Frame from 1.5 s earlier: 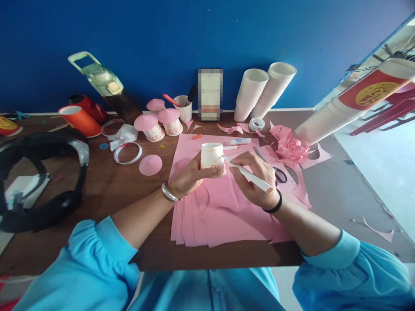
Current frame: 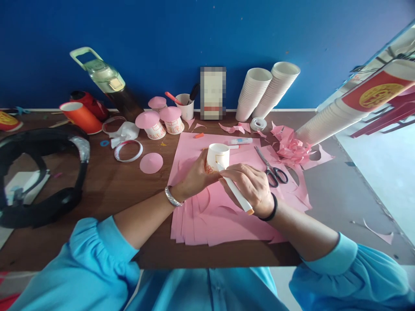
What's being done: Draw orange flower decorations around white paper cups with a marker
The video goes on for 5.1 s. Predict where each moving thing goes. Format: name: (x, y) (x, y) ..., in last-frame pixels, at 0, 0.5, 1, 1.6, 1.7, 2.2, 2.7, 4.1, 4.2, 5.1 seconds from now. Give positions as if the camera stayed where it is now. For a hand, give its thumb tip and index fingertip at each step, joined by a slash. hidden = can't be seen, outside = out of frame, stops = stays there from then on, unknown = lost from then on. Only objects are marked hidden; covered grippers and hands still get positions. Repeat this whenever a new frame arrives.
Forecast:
white marker with orange end: (237, 192) (235, 191) (241, 187) (243, 184) (243, 184) (246, 183) (245, 189) (242, 191) stops
left hand: (230, 173)/(219, 155) (228, 172)/(219, 153) (225, 169)/(220, 160) (223, 170)/(222, 161) (223, 170)/(223, 162) (222, 169)/(221, 161) (226, 172)/(222, 155) (232, 177)/(222, 156) stops
right hand: (222, 177)/(219, 177) (222, 179)/(218, 176) (227, 174)/(222, 169) (229, 171)/(226, 169) (229, 171)/(226, 169) (230, 170)/(228, 169) (229, 175)/(226, 173) (227, 176)/(224, 173) (227, 176)/(224, 174) (226, 180)/(218, 173)

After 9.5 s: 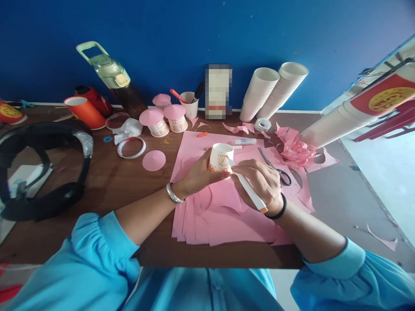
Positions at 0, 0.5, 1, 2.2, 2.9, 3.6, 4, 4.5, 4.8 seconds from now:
left hand: (237, 172)/(224, 155) (233, 171)/(222, 154) (234, 172)/(223, 154) (230, 171)/(224, 152) stops

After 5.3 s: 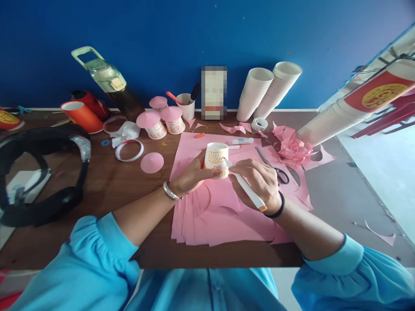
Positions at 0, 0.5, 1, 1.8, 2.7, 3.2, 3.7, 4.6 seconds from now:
white marker with orange end: (246, 187) (250, 185) (248, 183) (245, 192) (251, 184) (252, 183) (250, 180) (244, 191)
right hand: (233, 172)/(229, 173) (234, 172)/(232, 170) (234, 169)/(231, 168) (232, 178)/(225, 174) (236, 172)/(230, 170) (237, 173)/(235, 173) (234, 170)/(233, 169) (229, 181)/(226, 180)

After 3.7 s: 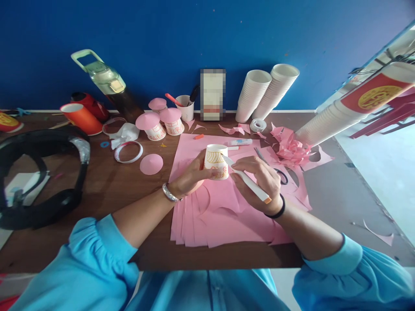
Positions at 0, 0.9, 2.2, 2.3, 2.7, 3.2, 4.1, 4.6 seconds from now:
white marker with orange end: (248, 181) (243, 192) (239, 191) stops
left hand: (224, 172)/(225, 155) (225, 174)/(222, 155) (228, 175)/(222, 156) (229, 174)/(222, 156) (229, 177)/(223, 157) (232, 178)/(223, 157) (225, 171)/(221, 155) (232, 180)/(225, 155)
right hand: (233, 171)/(232, 170) (228, 182)/(225, 181) (228, 181)/(220, 179) (227, 182)/(221, 179) stops

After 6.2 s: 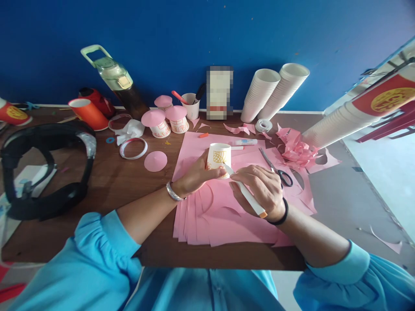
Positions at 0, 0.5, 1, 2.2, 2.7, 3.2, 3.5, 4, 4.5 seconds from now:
left hand: (229, 170)/(227, 153) (237, 177)/(228, 156) (233, 172)/(226, 155) (227, 170)/(226, 153) (230, 172)/(226, 156) (236, 177)/(227, 156) (234, 173)/(226, 156) (229, 170)/(227, 155) (228, 171)/(227, 157)

